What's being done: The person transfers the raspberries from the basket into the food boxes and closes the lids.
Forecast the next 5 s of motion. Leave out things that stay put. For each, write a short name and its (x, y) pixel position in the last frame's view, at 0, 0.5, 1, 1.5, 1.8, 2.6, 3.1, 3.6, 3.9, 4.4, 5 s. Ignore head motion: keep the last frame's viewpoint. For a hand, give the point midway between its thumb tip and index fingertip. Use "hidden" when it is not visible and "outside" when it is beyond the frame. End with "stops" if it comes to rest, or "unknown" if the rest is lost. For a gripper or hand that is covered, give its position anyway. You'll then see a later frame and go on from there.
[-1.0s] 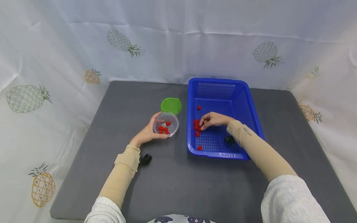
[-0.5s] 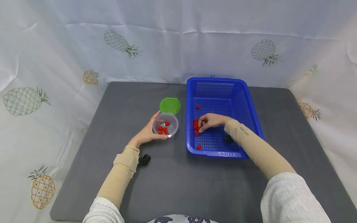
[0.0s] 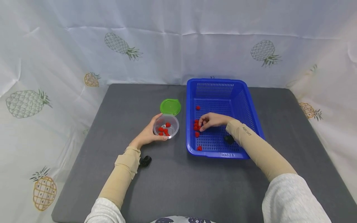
red raspberry: (199, 128) (198, 124) (199, 119) (199, 114) (199, 110) (183, 106) (171, 106) (164, 108) (160, 111) (159, 117) (162, 121)
right hand: (201, 129) (200, 124) (201, 119) (200, 114) (201, 110) (184, 106) (172, 106) (164, 109) (160, 112) (158, 118) (161, 122)

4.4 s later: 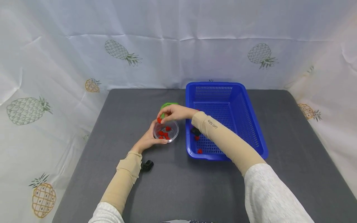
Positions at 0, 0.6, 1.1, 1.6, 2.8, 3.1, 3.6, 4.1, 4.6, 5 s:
red raspberry: (160, 120) (162, 125) (163, 126) (164, 130) stops
right hand: (159, 122) (161, 126) (162, 127) (160, 125) (172, 118) (181, 113) (194, 112) (198, 117) (197, 123) (198, 126)

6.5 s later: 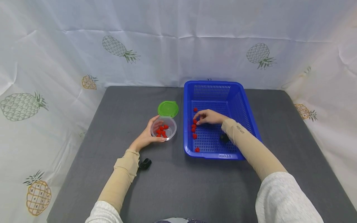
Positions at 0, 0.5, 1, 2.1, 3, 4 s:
red raspberry: (195, 121) (196, 116) (194, 111) (184, 105) (164, 108) (157, 121)
right hand: (195, 122) (196, 117) (195, 111) (184, 106) (164, 108) (156, 122)

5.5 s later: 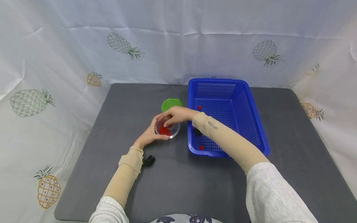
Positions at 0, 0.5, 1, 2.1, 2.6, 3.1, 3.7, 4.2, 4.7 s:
right hand: (160, 124) (161, 121) (167, 115) (197, 110) (197, 116) (197, 121) (197, 124) (197, 125) (198, 122)

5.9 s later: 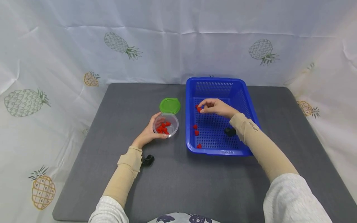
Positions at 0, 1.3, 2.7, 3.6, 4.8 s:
red raspberry: (199, 109) (192, 103) (171, 103) (161, 108) (161, 117)
right hand: (200, 110) (193, 103) (172, 103) (161, 108) (160, 119)

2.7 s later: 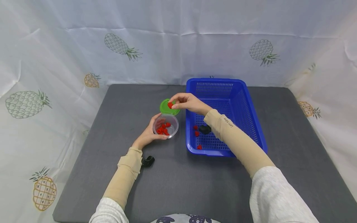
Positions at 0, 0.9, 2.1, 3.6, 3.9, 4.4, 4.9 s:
red raspberry: (170, 105) (160, 109) (161, 118) (173, 128) stops
right hand: (171, 104) (160, 109) (160, 120) (159, 120) (160, 117) (171, 109) (185, 111)

